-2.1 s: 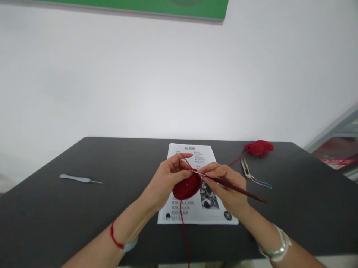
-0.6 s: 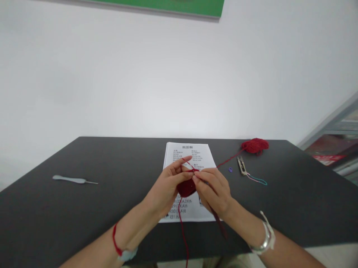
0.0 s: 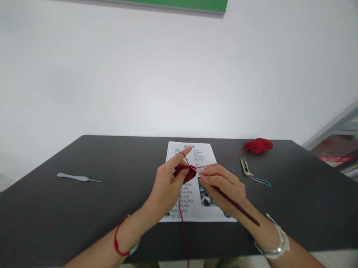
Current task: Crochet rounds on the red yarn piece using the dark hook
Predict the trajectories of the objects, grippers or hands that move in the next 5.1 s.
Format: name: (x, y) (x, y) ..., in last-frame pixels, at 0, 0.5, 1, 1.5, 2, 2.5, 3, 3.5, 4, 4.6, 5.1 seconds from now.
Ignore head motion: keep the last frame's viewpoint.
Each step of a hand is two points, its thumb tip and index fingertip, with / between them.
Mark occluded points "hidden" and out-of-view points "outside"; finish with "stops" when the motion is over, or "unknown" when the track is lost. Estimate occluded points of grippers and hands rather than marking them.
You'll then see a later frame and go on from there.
red crocheted round piece: (186, 175) (187, 180) (192, 190) (181, 187) (174, 196) (187, 189) (184, 182) (186, 181) (190, 180) (190, 181) (188, 178)
dark wooden crochet hook: (229, 200) (230, 173) (224, 204) (237, 181) (235, 178) (225, 170) (230, 175) (231, 184) (224, 197) (216, 208) (232, 176)
left hand: (188, 169)/(196, 154) (193, 170)/(193, 152) (200, 176)/(198, 156) (190, 176)/(196, 157) (187, 186)/(198, 171) (196, 178)/(199, 162) (192, 171)/(193, 157) (193, 169)/(192, 156) (197, 170)/(193, 157) (199, 171)/(196, 155) (193, 169)/(193, 150)
right hand: (204, 179)/(201, 185) (207, 171)/(211, 172) (202, 179)/(198, 184) (207, 176)/(209, 178) (211, 184)/(214, 182) (205, 170)/(210, 171) (206, 172)/(209, 172) (204, 175)/(206, 177) (202, 178)/(199, 183) (199, 180)/(191, 182) (206, 172)/(208, 175)

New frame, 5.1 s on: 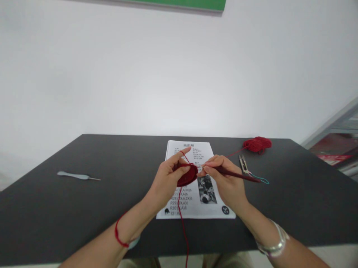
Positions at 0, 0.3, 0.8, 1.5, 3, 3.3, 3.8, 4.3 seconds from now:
red crocheted round piece: (187, 176) (184, 172) (189, 181) (183, 181) (188, 180) (189, 183) (187, 181) (189, 179)
dark wooden crochet hook: (229, 173) (230, 172) (219, 194) (237, 178) (226, 166) (231, 167) (231, 176) (223, 197)
left hand: (191, 167)/(191, 148) (190, 166)/(191, 149) (200, 171)/(197, 154) (192, 171)/(195, 155) (194, 168)/(194, 163) (195, 171)/(196, 161) (194, 170)/(194, 159) (192, 168)/(192, 150)
right hand: (205, 170)/(206, 172) (206, 167)/(209, 170) (199, 175)/(196, 178) (207, 172)/(210, 174) (208, 163)/(211, 165) (211, 166)/(214, 168) (204, 172)/(209, 174) (201, 179)/(198, 183)

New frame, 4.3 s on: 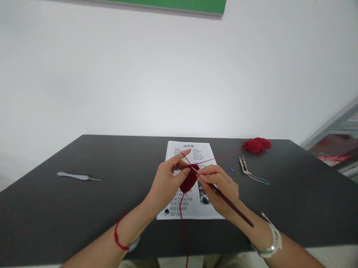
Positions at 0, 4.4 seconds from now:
red yarn skein: (257, 145) (266, 155)
right hand: (201, 179)/(199, 183) (248, 95)/(250, 98)

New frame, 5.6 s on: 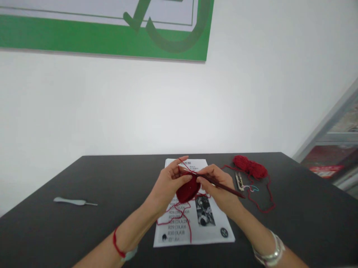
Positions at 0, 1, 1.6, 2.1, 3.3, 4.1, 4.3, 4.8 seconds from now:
red crocheted round piece: (188, 189) (183, 193) (183, 194) (185, 194) (185, 194) (182, 188) (183, 193) (186, 198)
dark wooden crochet hook: (216, 184) (220, 182) (222, 190) (214, 211) (217, 192) (221, 190) (220, 186) (216, 192)
left hand: (194, 176)/(190, 158) (190, 181)/(186, 163) (191, 182)/(185, 165) (189, 181)/(184, 166) (189, 182)/(183, 163) (183, 182)/(187, 166) (188, 184)/(187, 164) (195, 187)/(189, 165)
right hand: (197, 179)/(199, 178) (203, 180)/(209, 183) (203, 184)/(208, 189) (198, 194)/(196, 200) (200, 185)/(203, 189) (202, 184)/(205, 189) (202, 183)/(206, 187) (197, 187)/(200, 190)

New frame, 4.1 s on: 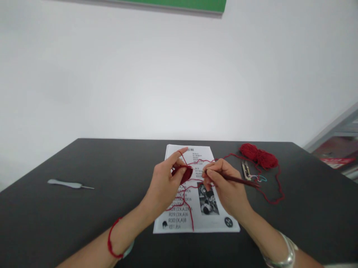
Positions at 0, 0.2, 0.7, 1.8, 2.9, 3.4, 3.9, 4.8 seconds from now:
red crocheted round piece: (183, 174) (185, 180) (187, 186) (175, 190) (187, 188) (186, 186) (187, 183) (188, 188)
dark wooden crochet hook: (230, 179) (230, 174) (224, 181) (236, 177) (224, 169) (227, 171) (235, 182) (210, 208)
left hand: (184, 168)/(189, 150) (191, 170)/(190, 149) (199, 174)/(191, 150) (189, 182)/(197, 165) (196, 178)/(198, 160) (196, 175)/(196, 159) (196, 170)/(195, 156) (199, 175)/(196, 158)
right hand: (206, 171)/(210, 177) (208, 170)/(213, 174) (202, 174)/(204, 177) (211, 181)/(216, 180) (210, 170)/(213, 171) (212, 170)/(217, 173) (210, 173)/(215, 178) (199, 184)/(192, 190)

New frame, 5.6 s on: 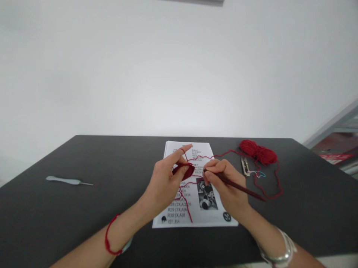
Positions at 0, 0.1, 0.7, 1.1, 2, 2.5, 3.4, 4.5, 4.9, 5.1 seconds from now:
red crocheted round piece: (185, 172) (185, 174) (187, 183) (186, 186) (175, 190) (187, 180) (189, 181) (186, 179) (187, 186) (181, 181)
dark wooden crochet hook: (230, 183) (231, 181) (223, 174) (223, 196) (230, 168) (228, 170) (217, 199) (221, 170) (220, 198) (228, 176)
left hand: (187, 166)/(193, 147) (187, 166)/(193, 147) (199, 171)/(191, 147) (196, 173)/(194, 153) (190, 180)/(198, 161) (197, 171)/(195, 152) (198, 172)/(193, 155) (195, 170)/(193, 148) (198, 174)/(198, 156) (191, 172)/(194, 152)
right hand: (205, 173)/(208, 178) (206, 174)/(209, 180) (202, 170)/(205, 174) (201, 180)/(199, 184) (213, 172)/(217, 173) (211, 168)/(216, 171) (199, 180)/(194, 185) (204, 167)/(208, 171) (198, 182)/(196, 185) (204, 172)/(207, 173)

